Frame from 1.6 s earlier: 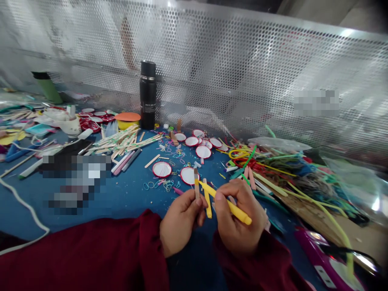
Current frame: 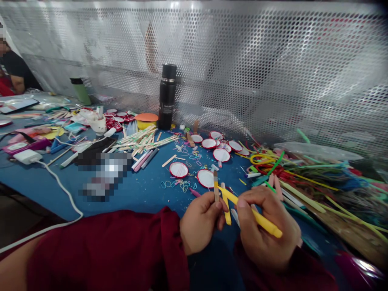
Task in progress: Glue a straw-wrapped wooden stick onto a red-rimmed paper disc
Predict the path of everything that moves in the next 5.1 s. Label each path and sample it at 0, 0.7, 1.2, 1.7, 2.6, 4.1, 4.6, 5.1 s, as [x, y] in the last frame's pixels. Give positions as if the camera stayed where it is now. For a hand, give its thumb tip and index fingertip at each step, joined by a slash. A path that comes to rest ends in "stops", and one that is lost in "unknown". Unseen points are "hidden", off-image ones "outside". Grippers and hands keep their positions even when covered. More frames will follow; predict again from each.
yellow marker: [249, 211] [250, 213] [248, 210] [249, 211] [249, 213] [250, 203] stops
right hand: [241, 200]/[242, 207] [241, 201]/[243, 208] [244, 201]/[243, 208] [243, 201]/[243, 206] [243, 201]/[242, 209] [244, 193]/[243, 202] stops

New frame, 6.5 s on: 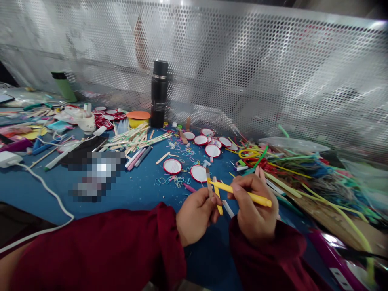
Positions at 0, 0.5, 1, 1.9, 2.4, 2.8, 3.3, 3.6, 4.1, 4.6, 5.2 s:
wooden craft stick with colored bands: [210, 186] [209, 186] [210, 187] [215, 180] [221, 182] [220, 194] [237, 217] [241, 223] [241, 223] [232, 206] [228, 203]
yellow marker: [239, 192] [238, 193] [238, 192] [228, 192] [233, 195] [218, 174] [256, 161] [228, 178] [224, 177] stops
left hand: [218, 195]/[221, 203] [219, 195]/[221, 205] [221, 196]/[220, 205] [223, 191]/[218, 213] [226, 201]/[220, 221] [231, 209]/[229, 227] [244, 233]/[241, 254] [247, 239]/[242, 260] [247, 238]/[243, 261] [239, 223]/[236, 241] [236, 220]/[224, 235]
right hand: [235, 184]/[233, 192] [235, 183]/[234, 191] [237, 184]/[235, 193] [216, 184]/[213, 190] [224, 184]/[218, 191] [226, 180]/[221, 164] [262, 166]/[253, 162] [237, 182]/[234, 178] [226, 179]/[228, 178] [227, 180]/[231, 181] [236, 210]/[231, 214]

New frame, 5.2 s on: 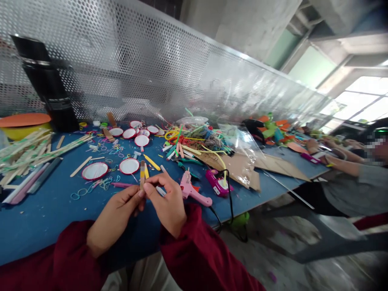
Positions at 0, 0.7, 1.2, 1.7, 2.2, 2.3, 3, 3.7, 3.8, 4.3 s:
wooden craft stick with colored bands: [142, 179] [154, 182] [145, 188] [149, 195] [147, 189] [147, 189] [111, 213] [144, 207] [146, 203] [147, 203]
left hand: [149, 190]/[145, 206] [149, 186]/[148, 185] [146, 187]/[153, 187] [149, 192]/[149, 193] [146, 188]/[147, 187] [144, 189]/[145, 188] [105, 206]/[112, 206] [17, 207]/outside outside outside
right hand: [147, 183]/[145, 187] [152, 184]/[152, 189] [147, 192]/[146, 199] [158, 198]/[158, 197] [155, 211]/[156, 204] [149, 207]/[149, 199] [126, 227]/[112, 247] [142, 224]/[134, 234] [145, 220]/[139, 229] [145, 220]/[140, 226]

